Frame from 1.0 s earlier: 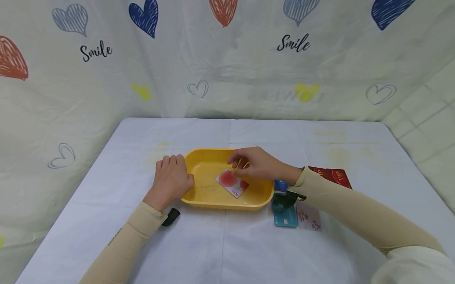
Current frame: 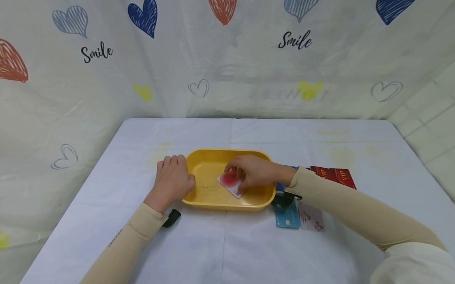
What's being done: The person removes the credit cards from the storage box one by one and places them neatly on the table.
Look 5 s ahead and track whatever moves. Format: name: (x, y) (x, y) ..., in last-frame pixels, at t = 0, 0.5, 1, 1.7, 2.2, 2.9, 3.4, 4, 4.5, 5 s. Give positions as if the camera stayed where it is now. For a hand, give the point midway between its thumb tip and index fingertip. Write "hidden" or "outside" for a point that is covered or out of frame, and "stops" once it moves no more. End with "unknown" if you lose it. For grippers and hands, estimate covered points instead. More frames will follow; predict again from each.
white card with red circles: (232, 183) (232, 183) (233, 185) (233, 187) (234, 188) (232, 187) (232, 187) (238, 186) (248, 187) (258, 187)
right hand: (238, 184) (238, 180) (240, 183) (239, 185) (238, 180) (237, 178) (238, 176) (246, 176) (255, 176) (266, 174)

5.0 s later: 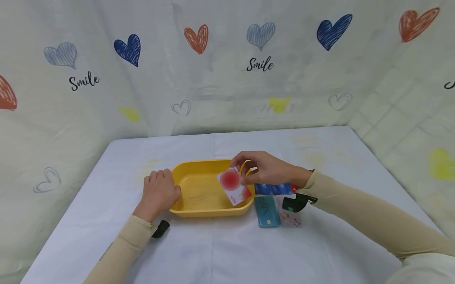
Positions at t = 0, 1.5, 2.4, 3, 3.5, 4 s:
white card with red circles: (235, 186) (271, 181) (289, 183) (300, 191) (310, 200) (314, 208)
right hand: (242, 175) (280, 172) (299, 174) (312, 183) (323, 190) (326, 199)

